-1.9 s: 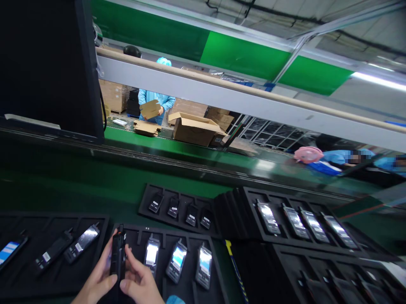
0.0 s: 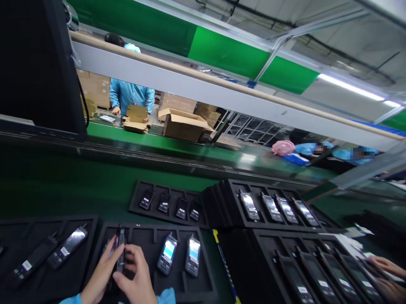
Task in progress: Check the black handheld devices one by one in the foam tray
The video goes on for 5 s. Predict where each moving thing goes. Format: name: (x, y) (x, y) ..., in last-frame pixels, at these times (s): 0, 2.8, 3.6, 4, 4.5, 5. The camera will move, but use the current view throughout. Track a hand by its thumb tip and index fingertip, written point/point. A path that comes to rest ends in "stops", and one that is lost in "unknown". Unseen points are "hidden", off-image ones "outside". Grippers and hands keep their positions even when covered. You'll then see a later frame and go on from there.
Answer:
black handheld device: (120, 255) (140, 260) stops
black handheld device: (167, 254) (168, 262) (166, 270) (171, 270) (173, 269) (178, 265)
right hand: (118, 275)/(123, 251) (161, 277)/(167, 255) (172, 274)/(161, 247) (173, 290)/(167, 251) (175, 278)/(171, 261) (193, 262)/(198, 259)

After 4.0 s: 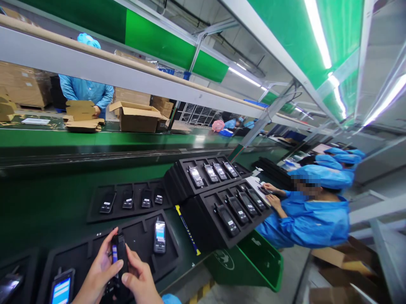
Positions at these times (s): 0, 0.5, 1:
black handheld device: (120, 263) (135, 258) (144, 251)
left hand: (121, 255)/(116, 230) (139, 250)/(129, 236) (147, 253)/(132, 239)
right hand: (126, 280)/(121, 246) (140, 265)/(137, 250) (159, 241)/(163, 236)

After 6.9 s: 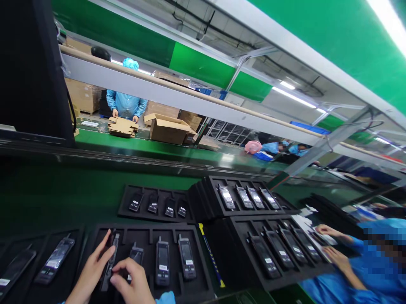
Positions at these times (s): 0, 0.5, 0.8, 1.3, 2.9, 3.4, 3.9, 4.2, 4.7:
black handheld device: (110, 262) (116, 261) (117, 260) (116, 259) (103, 255) stops
black handheld device: (135, 259) (135, 259) (135, 259) (135, 259) (131, 265) (127, 259) (129, 258) (129, 257) (132, 259)
right hand: (108, 280)/(109, 272) (120, 269)/(114, 244) (117, 286)/(115, 245) (116, 288)/(114, 246) (124, 276)/(131, 248) (123, 282)/(128, 250) (131, 267)/(125, 245) (130, 281)/(128, 243) (126, 288)/(130, 248)

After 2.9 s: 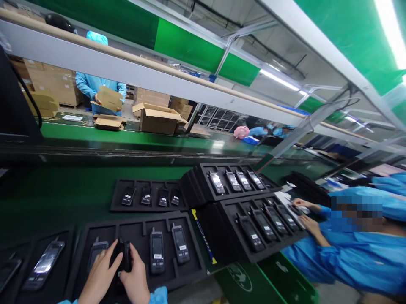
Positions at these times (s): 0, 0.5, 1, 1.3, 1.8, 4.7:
black handheld device: (124, 260) (114, 259) (116, 259) (116, 258) (120, 258) (137, 247)
left hand: (119, 252)/(116, 241) (114, 240)/(111, 226) (117, 262)/(108, 229) (116, 263)/(106, 227) (121, 260)/(112, 227) (160, 247)/(150, 230)
right hand: (119, 271)/(124, 242) (113, 281)/(118, 248) (119, 267)/(115, 243) (117, 283)/(116, 242) (115, 287)/(119, 247) (159, 268)/(158, 245)

